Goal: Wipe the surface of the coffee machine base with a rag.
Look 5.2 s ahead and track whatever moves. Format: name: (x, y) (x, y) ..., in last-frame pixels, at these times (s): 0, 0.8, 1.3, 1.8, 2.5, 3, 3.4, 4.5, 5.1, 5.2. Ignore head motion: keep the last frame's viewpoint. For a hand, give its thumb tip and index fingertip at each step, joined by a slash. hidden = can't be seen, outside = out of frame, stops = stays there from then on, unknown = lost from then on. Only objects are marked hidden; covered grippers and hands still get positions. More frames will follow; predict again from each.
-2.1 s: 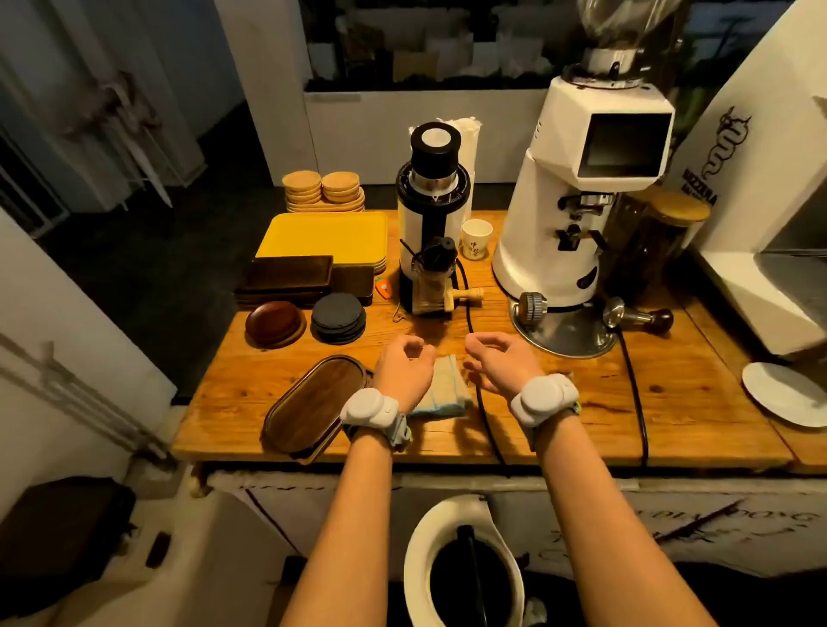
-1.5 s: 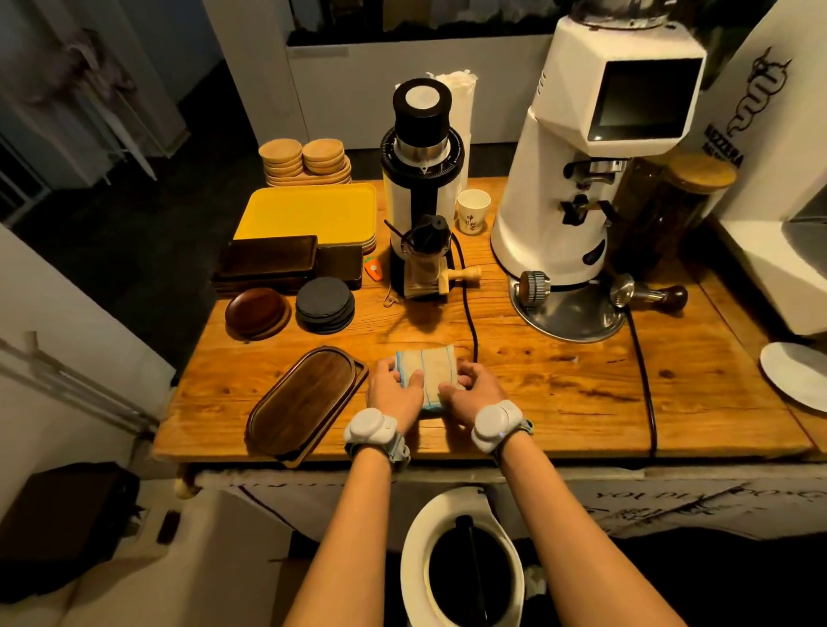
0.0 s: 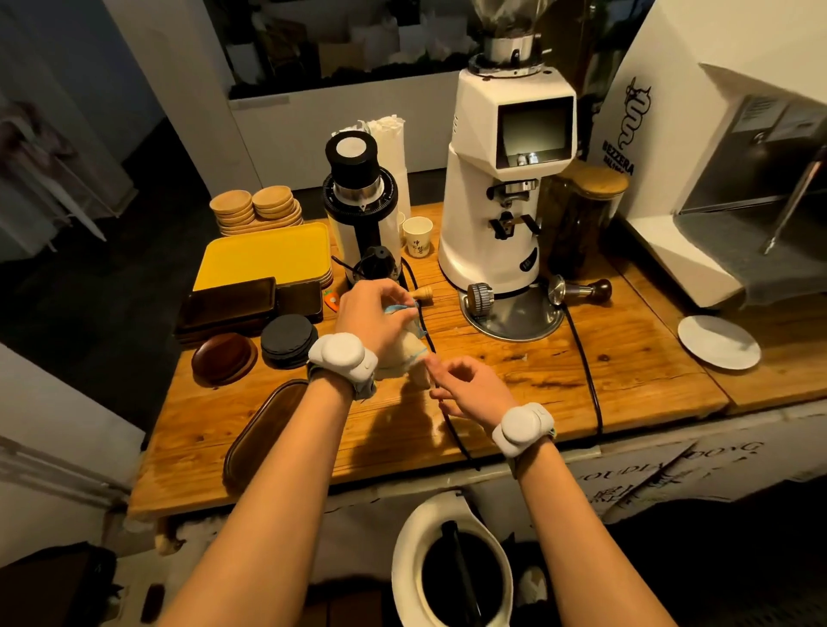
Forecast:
beige rag with blue trim: (403, 346) (472, 377) (491, 400) (484, 404) (472, 381) (479, 400) (461, 355) (454, 336) (461, 326) (458, 323)
left hand: (416, 307)/(411, 306) (473, 314)/(464, 314) (472, 375)/(447, 359) (480, 411)/(464, 377) (462, 379)/(457, 362) (463, 403)/(458, 379) (449, 361)/(442, 339) (445, 340)/(452, 323) (449, 321)/(458, 308) (449, 318)/(457, 305)
right hand: (426, 356)/(433, 370) (483, 354)/(495, 372) (487, 393)/(496, 374) (491, 423)/(478, 364) (468, 384)/(463, 358) (478, 410)/(468, 379) (460, 364)/(457, 335) (464, 338)/(456, 332) (462, 321)/(458, 312) (459, 317)/(455, 310)

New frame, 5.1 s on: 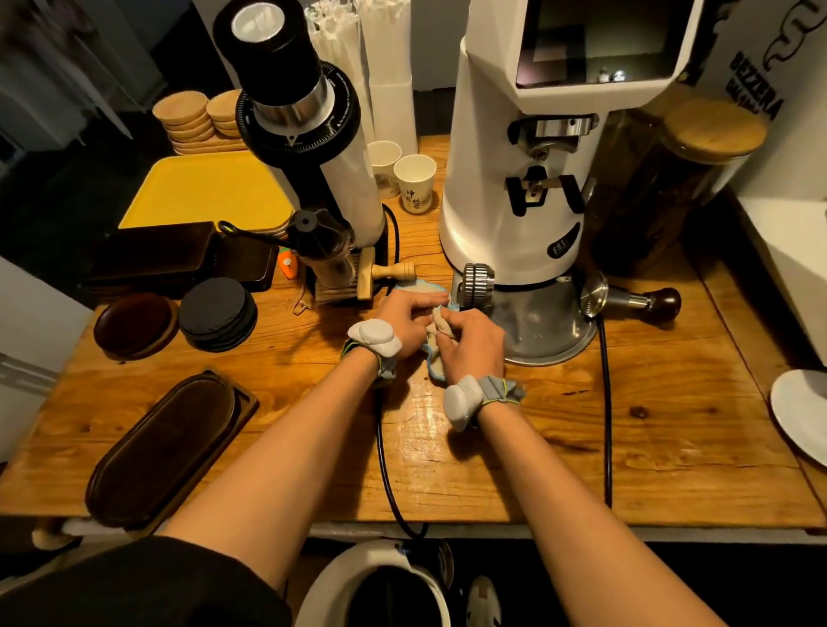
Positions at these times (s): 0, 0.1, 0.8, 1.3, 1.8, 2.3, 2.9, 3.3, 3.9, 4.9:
beige rag with blue trim: (438, 332) (435, 327) (435, 378) (474, 444) (518, 417) (524, 403) (505, 450) (490, 403) (539, 473) (574, 388)
left hand: (428, 318)/(445, 300) (429, 313)/(444, 296) (422, 364)/(437, 345) (460, 435)/(465, 405) (512, 406)/(512, 371) (514, 391)/(517, 374) (496, 435)/(498, 416) (475, 378)/(473, 367) (527, 465)/(521, 451) (565, 378)/(558, 370)
right hand: (440, 325)/(439, 309) (438, 320)/(437, 305) (435, 383)/(438, 363) (475, 458)/(474, 421) (526, 429)/(522, 380) (526, 400)/(524, 378) (506, 451)/(506, 427) (493, 400)/(490, 379) (544, 471)/(534, 440) (589, 388)/(570, 366)

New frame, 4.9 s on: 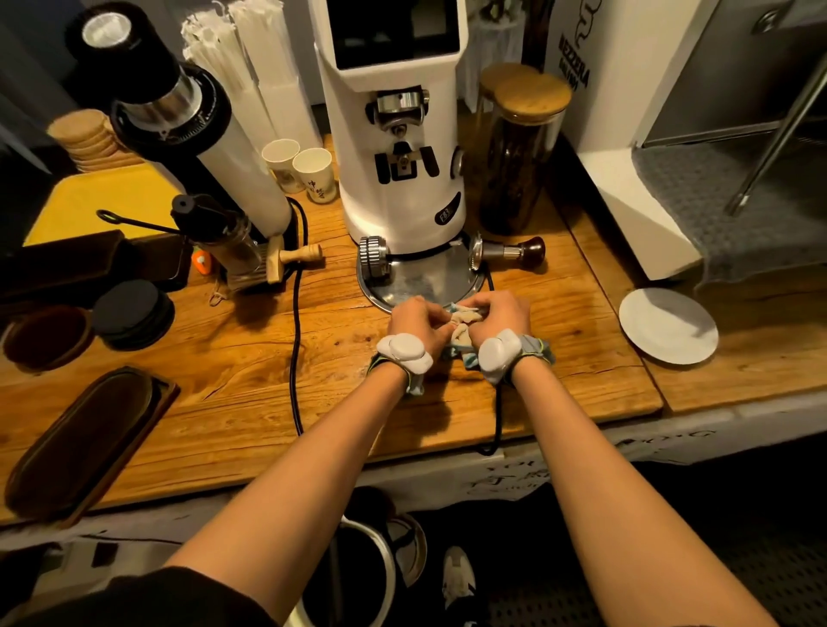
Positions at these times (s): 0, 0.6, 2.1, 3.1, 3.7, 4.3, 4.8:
beige rag with blue trim: (463, 330) (523, 362) (516, 303) (564, 335) (571, 283) (572, 333) (611, 391)
left hand: (454, 322)/(449, 318) (509, 347)/(508, 340) (504, 286)/(520, 276) (551, 326)/(568, 309) (550, 288)/(578, 274) (546, 332)/(572, 318) (591, 384)/(609, 369)
right hand: (473, 327)/(457, 311) (520, 358)/(516, 323) (513, 298)/(517, 274) (565, 328)/(564, 313) (583, 280)/(572, 275) (579, 326)/(566, 313) (608, 388)/(603, 363)

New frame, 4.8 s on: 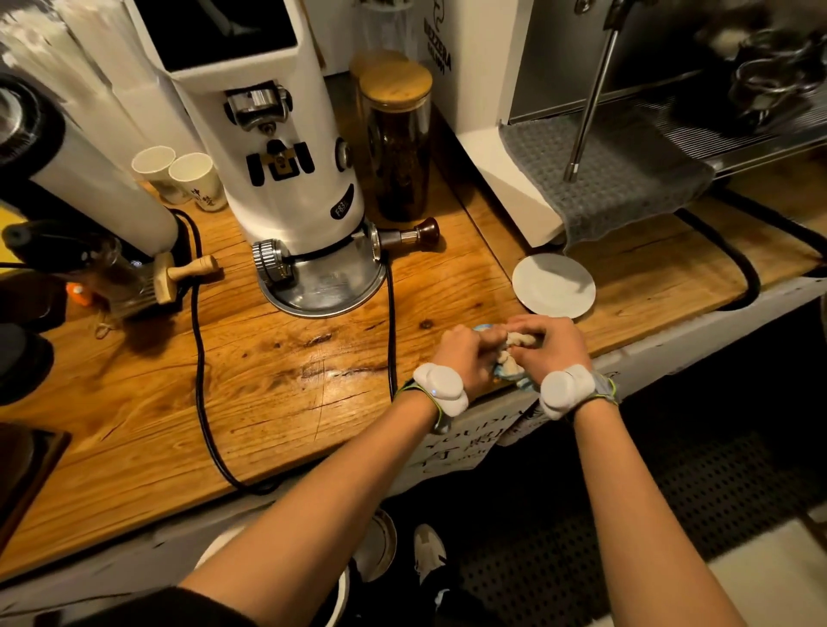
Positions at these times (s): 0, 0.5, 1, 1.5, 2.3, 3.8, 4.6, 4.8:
beige rag with blue trim: (510, 354) (510, 362) (419, 377) (313, 417) (248, 388) (245, 348) (325, 297) (337, 295)
left hand: (491, 352)/(507, 335) (492, 362)/(509, 345) (399, 371)/(403, 340) (298, 423)/(300, 389) (228, 390)/(234, 362) (199, 325)/(203, 333) (308, 295)/(289, 268) (326, 298)/(313, 277)
right hand: (508, 352)/(502, 330) (511, 360)/(504, 341) (413, 370)/(409, 346) (310, 417)/(307, 397) (239, 387)/(242, 367) (265, 305)/(290, 325) (332, 281)/(341, 248) (337, 277)/(337, 262)

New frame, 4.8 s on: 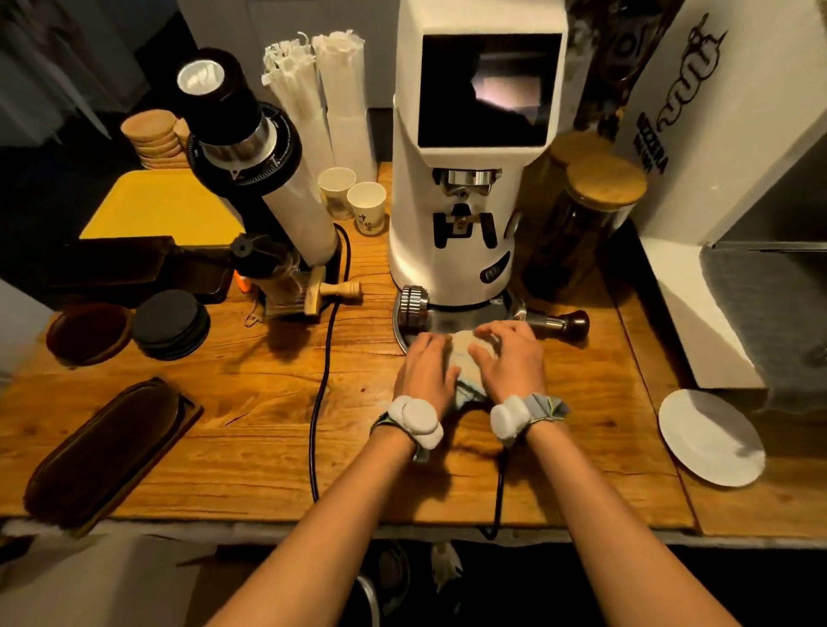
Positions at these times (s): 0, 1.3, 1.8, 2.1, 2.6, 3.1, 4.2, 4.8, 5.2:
beige rag with blue trim: (467, 365) (448, 348) (467, 345) (467, 330) (456, 362) (392, 430) (347, 355) (344, 398) (358, 378)
left hand: (456, 365)/(449, 339) (440, 358)/(446, 326) (463, 361)/(474, 342) (466, 343)/(476, 322) (445, 367)/(458, 357) (378, 430)/(401, 415) (331, 358)/(352, 344) (336, 384)/(345, 370) (386, 326)/(382, 305)
right hand: (472, 347)/(476, 331) (451, 333)/(443, 320) (484, 342)/(471, 330) (486, 321)/(474, 318) (471, 357)/(464, 343) (406, 421)/(406, 406) (362, 351)/(365, 337) (349, 380)/(355, 364) (415, 306)/(423, 285)

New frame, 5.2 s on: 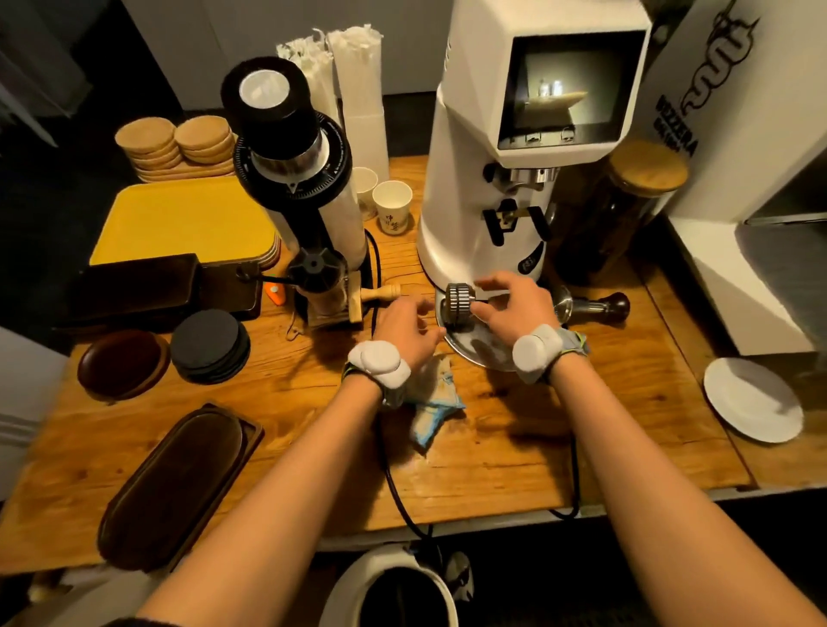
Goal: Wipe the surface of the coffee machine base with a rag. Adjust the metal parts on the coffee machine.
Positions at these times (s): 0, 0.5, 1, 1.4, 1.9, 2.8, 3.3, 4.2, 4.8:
metal tamper with dark wooden handle: (592, 308) (592, 308) (592, 308) (592, 308) (592, 308) (602, 307) (597, 296) (560, 298) (554, 303)
left hand: (446, 327)/(436, 306) (460, 326)/(449, 286) (469, 327)/(465, 284) (466, 331)/(465, 286) (504, 315)/(489, 273) (591, 303)/(591, 294) (596, 301)/(594, 291) (552, 304)/(549, 279) (527, 307)/(524, 286)
right hand: (472, 305)/(476, 284) (466, 302)/(460, 281) (486, 315)/(484, 287) (485, 327)/(487, 298) (535, 309)/(533, 292) (623, 300)/(623, 297) (620, 284)/(620, 274) (565, 281)/(564, 263) (564, 267)/(562, 254)

